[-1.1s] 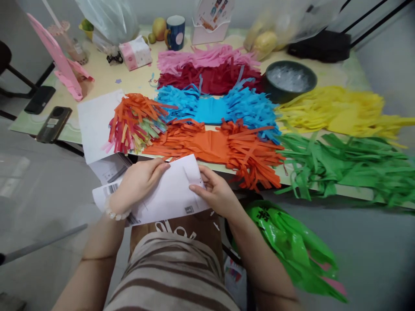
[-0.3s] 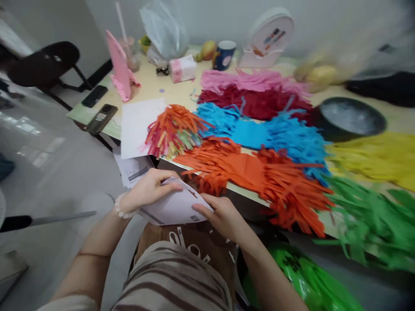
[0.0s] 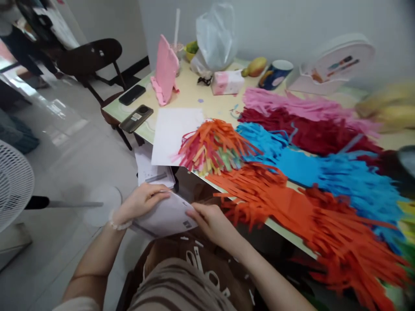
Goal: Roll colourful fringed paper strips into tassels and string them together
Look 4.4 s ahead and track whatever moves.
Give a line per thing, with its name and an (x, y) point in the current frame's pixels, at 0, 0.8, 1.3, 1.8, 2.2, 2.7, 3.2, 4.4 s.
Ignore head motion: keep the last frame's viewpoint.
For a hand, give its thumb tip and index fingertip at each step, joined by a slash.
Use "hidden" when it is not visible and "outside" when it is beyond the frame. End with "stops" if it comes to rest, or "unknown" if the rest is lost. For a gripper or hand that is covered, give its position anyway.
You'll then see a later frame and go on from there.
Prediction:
printed white paper sheets: (166, 215) (140, 176) (141, 175) (141, 175) (141, 177) (151, 197) (163, 208) (160, 133)
left hand: (169, 193)/(173, 198) (154, 157)/(151, 164) (154, 155)/(151, 163) (154, 155)/(151, 162) (152, 154)/(152, 161) (129, 165)/(134, 164) (144, 177)/(150, 173) (144, 164)/(143, 156)
right hand: (187, 211)/(192, 223) (171, 142)/(165, 139) (169, 138)/(163, 136) (168, 139)/(162, 136) (169, 134)/(172, 127) (154, 169)/(162, 157) (169, 178)/(174, 166) (187, 133)/(190, 119)

